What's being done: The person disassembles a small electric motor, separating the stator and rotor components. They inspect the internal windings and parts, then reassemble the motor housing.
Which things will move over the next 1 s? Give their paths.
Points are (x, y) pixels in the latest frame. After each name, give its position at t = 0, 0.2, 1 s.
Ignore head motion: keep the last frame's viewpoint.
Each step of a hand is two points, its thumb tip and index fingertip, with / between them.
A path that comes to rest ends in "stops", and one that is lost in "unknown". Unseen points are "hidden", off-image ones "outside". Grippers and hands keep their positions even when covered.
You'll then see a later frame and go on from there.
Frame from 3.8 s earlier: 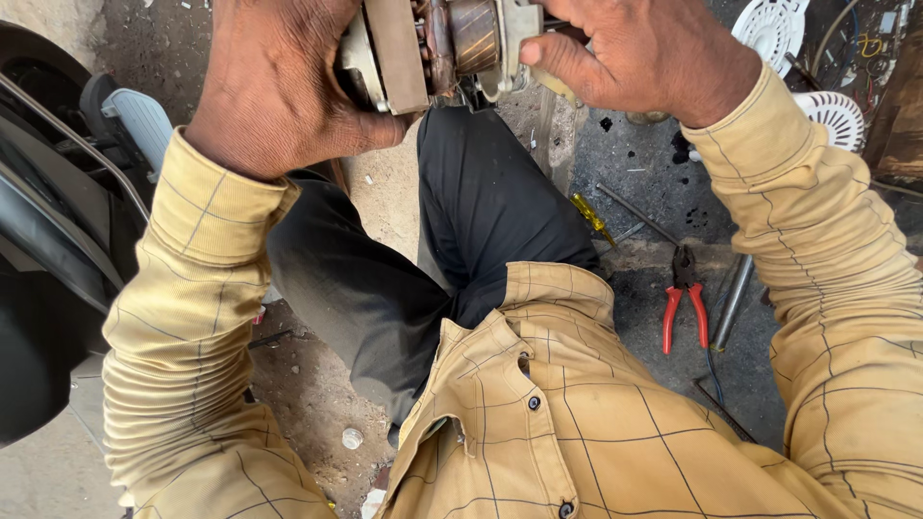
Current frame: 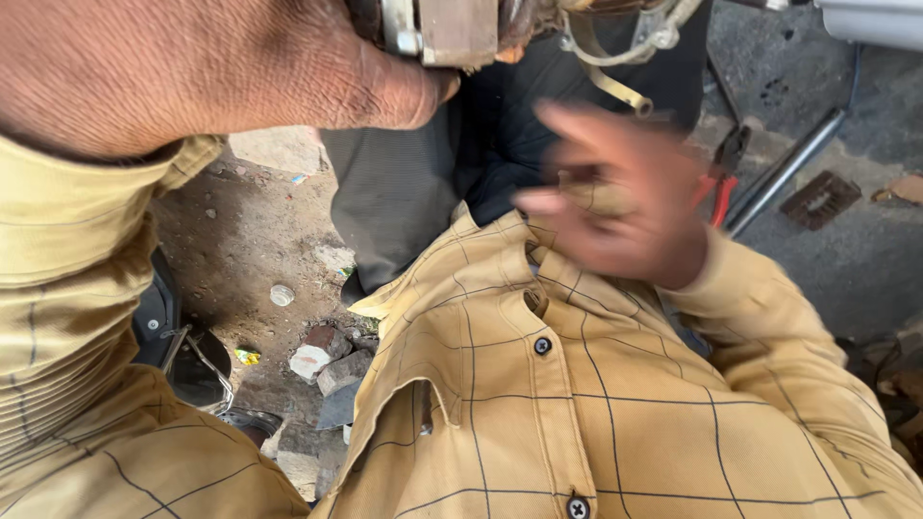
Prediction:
motor stator with copper windings: hidden (458, 37) (424, 40)
motor end cover with plastic gear: hidden (394, 30) (355, 28)
right hand: (528, 205)/(543, 88) (457, 143)/(512, 31) (453, 101)/outside

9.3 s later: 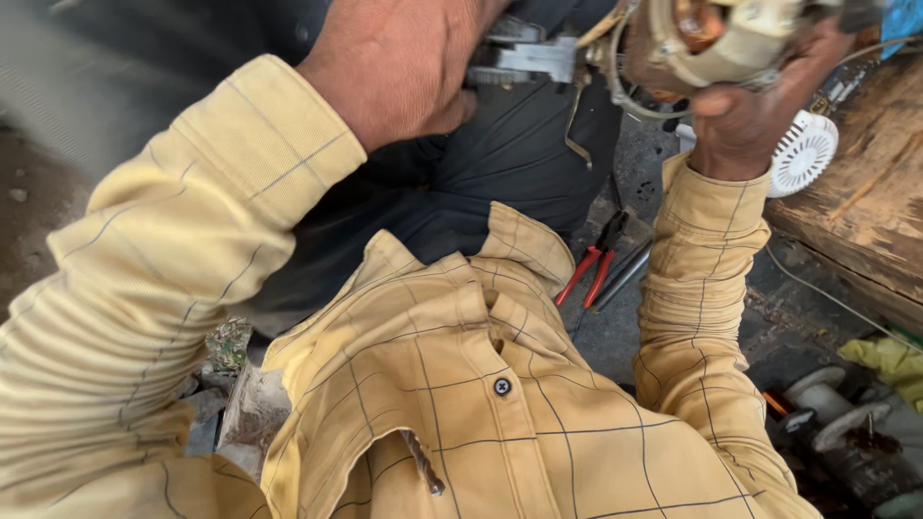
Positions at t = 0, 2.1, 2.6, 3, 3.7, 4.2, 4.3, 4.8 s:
motor stator with copper windings: (656, 55) (566, 25) (573, 15) (567, 25) (571, 27) (573, 28) (573, 28) (565, 43)
motor end cover with plastic gear: (728, 40) outside (669, 2) outside outside (673, 11) (657, 16) (652, 29)
round metal motor housing: (623, 72) hidden (534, 34) (519, 31) (510, 94) (517, 84) (518, 83) (521, 77)
grey fan stand column: (245, 43) (148, 79) stops
right hand: (708, 119)/outside (617, 76)/outside (683, 101)/outside (650, 93)/outside (665, 95)/outside (605, 87)/outside (601, 82)/outside (592, 108)/outside

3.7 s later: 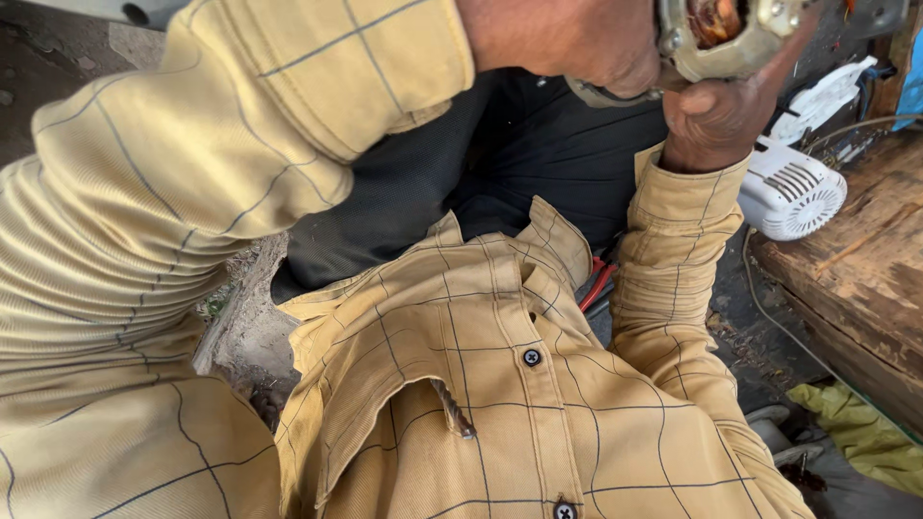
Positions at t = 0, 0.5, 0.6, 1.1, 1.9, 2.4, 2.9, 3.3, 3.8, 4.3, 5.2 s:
motor stator with copper windings: (637, 43) (641, 45) (642, 45) (623, 58) (688, 50) (618, 57) (613, 63) (620, 66) (633, 70) (642, 75) (680, 77)
motor end cover with plastic gear: (725, 36) (743, 48) (725, 50) (711, 62) (783, 50) (708, 52) (706, 57) (719, 63) (734, 65) (751, 73) (797, 71)
round metal motor housing: (609, 92) (587, 87) (584, 86) (573, 83) (581, 96) (563, 100) (564, 95) (570, 98) (574, 77) (573, 80) hidden
motor rotor with shaft: hidden hidden hidden hidden (602, 60) (585, 90) hidden hidden hidden hidden hidden
grey fan stand column: (123, 12) (123, 12) (123, 12) (123, 12) (371, 29) (306, 22) (302, 20) (334, 21) (350, 20) (404, 52) (492, 88)
left hand: (638, 116)/(682, 45) (585, 110)/(639, 19) (564, 144)/(616, 68) (579, 205)/(534, 108) (605, 134)/(584, 141) (599, 147)/(572, 113) (593, 148)/(579, 107) (606, 148)/(594, 105) (581, 111)/(597, 112) (590, 121)/(597, 105) (611, 123)/(616, 99)
right hand: (712, 127)/outside (664, 108)/outside (658, 102)/outside (636, 126)/(801, 2) (692, 116)/outside (636, 143)/(787, 0) (634, 146)/(781, 5) (642, 155)/(803, 18) (645, 157)/(786, 25) (652, 152)/(793, 42) (697, 141)/(828, 57)

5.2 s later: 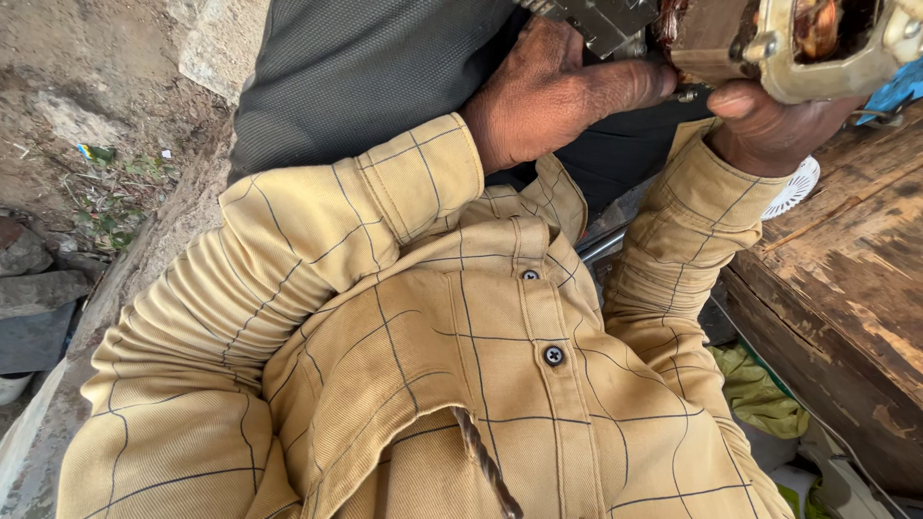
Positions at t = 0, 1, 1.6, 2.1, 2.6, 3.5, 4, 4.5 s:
motor stator with copper windings: (710, 40) (713, 23) (637, 13) (629, 11) (611, 14) outside outside (787, 1)
motor end cover with plastic gear: (834, 48) (824, 31) (734, 26) (723, 27) (691, 21) (735, 12) (827, 2) outside
round metal motor housing: hidden hidden hidden (587, 37) (578, 23) (604, 18) (669, 21) (750, 26)
grey fan stand column: (591, 17) outside outside outside outside outside outside outside
left hand: (666, 83)/(670, 55) (655, 58)/(615, 54) (609, 46)/outside (622, 199)/(590, 68) outside (530, 26)/outside (728, 80)/(750, 22) (713, 20)/outside
right hand: (714, 114)/(869, 36) (697, 99)/outside (610, 100)/outside (607, 92)/outside (599, 95)/outside (623, 79)/outside unknown

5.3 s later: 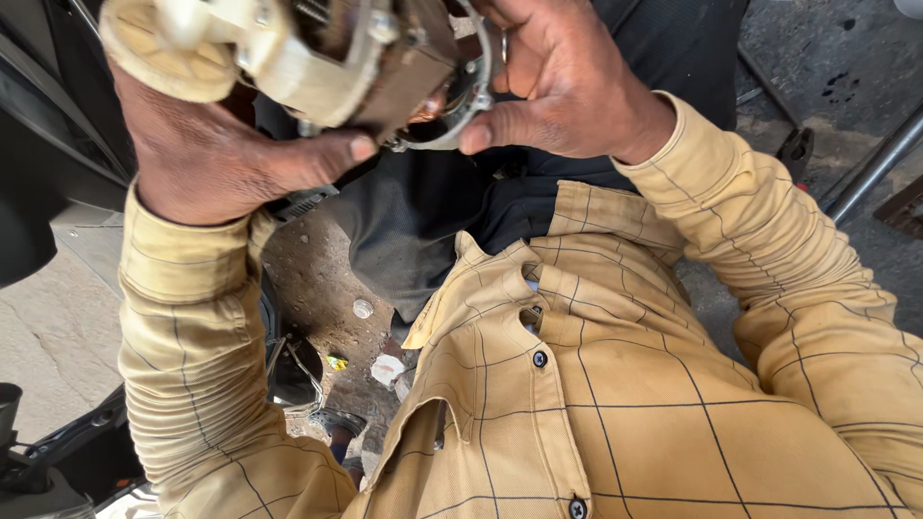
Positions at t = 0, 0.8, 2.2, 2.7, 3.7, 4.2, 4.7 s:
motor stator with copper windings: (411, 72) (424, 68) (406, 84) (399, 96) (406, 114) (408, 102) (414, 106)
motor end cover with plastic gear: (288, 55) (298, 74) (263, 69) (232, 118) (201, 198) hidden hidden
round metal motor housing: (461, 84) (470, 82) (495, 70) (494, 79) (485, 95) (472, 102) (482, 108)
motor rotor with shaft: hidden hidden (364, 85) (384, 90) (413, 116) hidden hidden
grey fan stand column: (300, 202) hidden (309, 183) (293, 196) (212, 229) hidden hidden
left hand: (346, 161)/(216, 6) (367, 191)/(211, 23) (300, 175)/outside (266, 202)/(137, 36) (326, 317)/(86, 118) unknown
right hand: (482, 156)/(438, 17) (485, 158)/outside (451, 183)/(447, 5) (458, 187)/(440, 12) (465, 198)/(424, 19) (455, 204)/(420, 18) (471, 206)/(447, 26)

